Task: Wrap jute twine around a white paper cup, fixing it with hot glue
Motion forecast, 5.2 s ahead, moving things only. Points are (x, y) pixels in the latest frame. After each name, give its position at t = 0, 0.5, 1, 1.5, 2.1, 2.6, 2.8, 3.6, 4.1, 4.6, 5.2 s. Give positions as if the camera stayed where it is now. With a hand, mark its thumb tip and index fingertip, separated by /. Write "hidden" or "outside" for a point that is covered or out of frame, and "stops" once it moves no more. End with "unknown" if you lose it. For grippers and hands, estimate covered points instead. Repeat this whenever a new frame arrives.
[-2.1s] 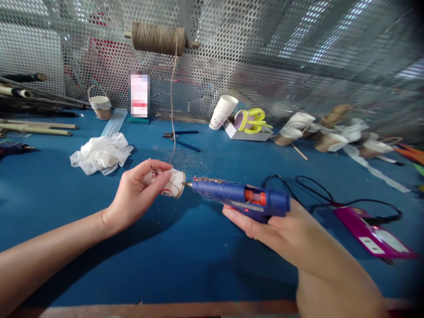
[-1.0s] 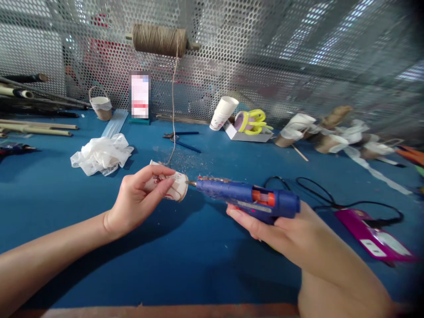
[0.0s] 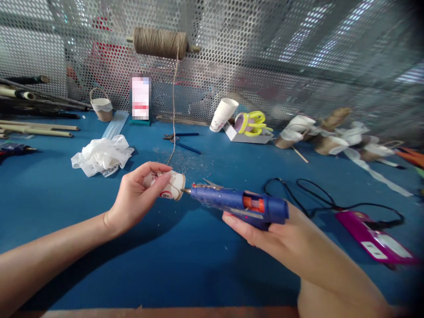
white printed paper cup: (167, 184) (168, 184) (167, 183) (167, 184) (165, 185) (177, 216) (177, 215) (173, 206) (174, 208) (172, 207) (171, 205)
blue hot glue gun: (245, 198) (244, 196) (242, 201) (239, 202) (229, 162) (234, 169) stops
jute twine strand: (174, 119) (173, 119) (174, 119) (172, 119) (173, 116) (168, 127) (169, 131) (182, 137) (182, 133) (182, 127) (176, 123)
left hand: (172, 175)/(171, 173) (170, 184)/(175, 180) (171, 178)/(172, 173) (171, 175)/(170, 170) (166, 180)/(167, 169) (180, 222)/(187, 183) (182, 222)/(185, 176) (181, 200)/(176, 172) (180, 205)/(178, 176) (178, 205)/(177, 176) (174, 205)/(175, 177)

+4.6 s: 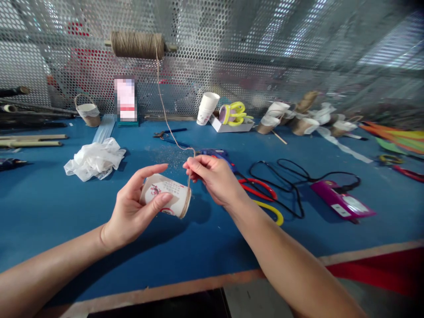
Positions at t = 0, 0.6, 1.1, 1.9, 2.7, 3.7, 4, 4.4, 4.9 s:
white printed paper cup: (166, 195) (164, 193) (165, 195) (162, 191) (155, 175) (160, 179) (162, 180) (166, 188) (165, 186)
jute twine strand: (167, 124) (162, 121) (166, 121) (160, 122) (153, 114) (155, 111) (156, 113) stops
left hand: (170, 193)/(167, 168) (167, 193)/(165, 169) (169, 195)/(166, 174) (165, 181)/(162, 167) (155, 164)/(154, 157) (168, 174)/(170, 162) (168, 179)/(172, 170) (171, 189)/(176, 172) (164, 180)/(170, 175)
right hand: (185, 158)/(184, 167) (173, 169)/(176, 180) (177, 166)/(179, 175) (166, 183)/(171, 187) (180, 173)/(180, 177) (181, 179)/(183, 185) (180, 176)/(181, 180) (180, 177)/(175, 181) (227, 146)/(223, 149)

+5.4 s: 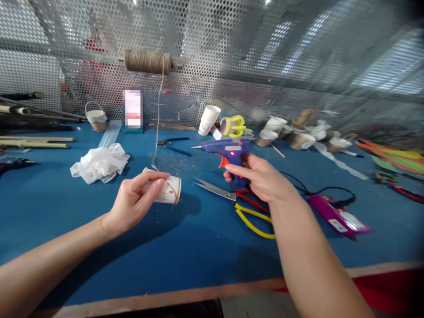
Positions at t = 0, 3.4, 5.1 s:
left hand: (162, 183)/(168, 179) (163, 185)/(170, 183) (167, 192)/(172, 189)

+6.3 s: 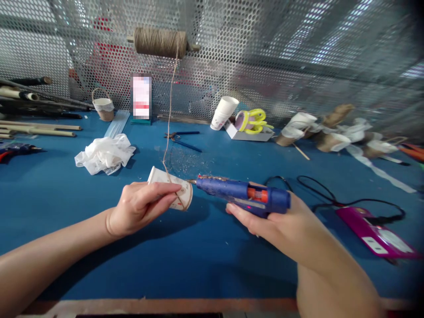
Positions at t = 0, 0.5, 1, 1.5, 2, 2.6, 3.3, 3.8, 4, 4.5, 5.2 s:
white printed paper cup: (171, 189) (169, 190) (175, 202) (176, 202) (177, 207) (175, 204) (171, 200) (171, 199) (172, 198) (171, 195) (166, 180)
blue hot glue gun: (244, 194) (233, 155) (232, 164) stops
jute twine strand: (169, 117) (169, 114) (171, 118) (191, 125) (190, 129) (182, 125) (176, 120) (174, 117) (172, 116) (168, 109) (163, 109)
left hand: (175, 194)/(180, 191) (173, 195)/(181, 190) (181, 213)/(188, 207) (178, 197)/(184, 186) (180, 201)/(186, 192) (176, 202)/(183, 193) (171, 191)/(177, 183) (171, 190)/(179, 182) (172, 192)/(180, 185) (175, 188)/(183, 181) (168, 181)/(175, 172)
right hand: (224, 205)/(233, 213) (231, 156)/(236, 168) (192, 158)/(186, 179) (206, 160)/(201, 163) (198, 161)/(193, 167) (189, 169)/(185, 176) (175, 177)/(175, 186) (171, 181)/(175, 183) (173, 180)/(174, 183) (175, 178)/(176, 176) (187, 192)/(189, 190)

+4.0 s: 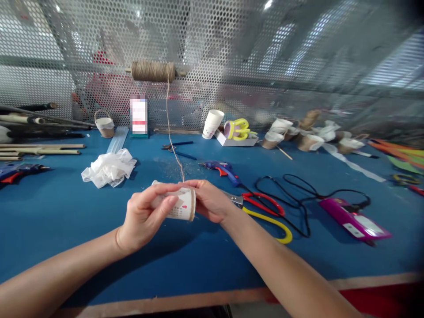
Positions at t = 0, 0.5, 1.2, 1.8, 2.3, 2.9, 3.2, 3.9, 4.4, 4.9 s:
white printed paper cup: (174, 201) (173, 198) (168, 186) (177, 193) (173, 196) (172, 196) (172, 197) stops
left hand: (174, 196)/(180, 190) (176, 192)/(182, 186) (169, 187)/(175, 180) (180, 209)/(190, 198) (176, 192)/(181, 188) (176, 195)/(182, 190) (176, 196)/(183, 190) (177, 200)/(185, 192) (177, 196)/(182, 190) (177, 195)/(182, 190)
right hand: (174, 187)/(175, 189) (175, 185)/(175, 183) (186, 196)/(188, 194) (194, 191)/(194, 195) (192, 197)/(191, 201) (190, 201)/(189, 204) (190, 202)/(190, 205) (190, 200)/(191, 205) (191, 200)/(191, 205) (189, 203)/(190, 208)

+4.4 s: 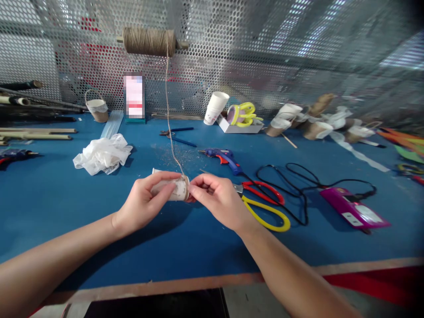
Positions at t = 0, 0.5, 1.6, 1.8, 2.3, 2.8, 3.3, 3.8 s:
white printed paper cup: (170, 186) (171, 188) (171, 186) (172, 186) (178, 191) (181, 192) (173, 185) (173, 186)
blue hot glue gun: (224, 156) (224, 156) (224, 156) (224, 156) (224, 156) (224, 156) (224, 156) (240, 142)
jute twine strand: (168, 122) (168, 122) (168, 121) (168, 121) (170, 117) (167, 117) (163, 114) (163, 115)
left hand: (174, 184)/(180, 178) (175, 183)/(180, 177) (175, 185)/(182, 178) (176, 191)/(186, 183) (179, 198)/(189, 174) (182, 202)/(191, 185) (168, 179)/(176, 179) (167, 183)/(176, 181)
right hand: (189, 188)/(189, 194) (187, 191)/(188, 196) (190, 185)/(190, 192) (190, 183)/(191, 192) (191, 179)/(180, 178) (187, 184)/(179, 174) (229, 148)/(228, 151) (231, 157)/(234, 155)

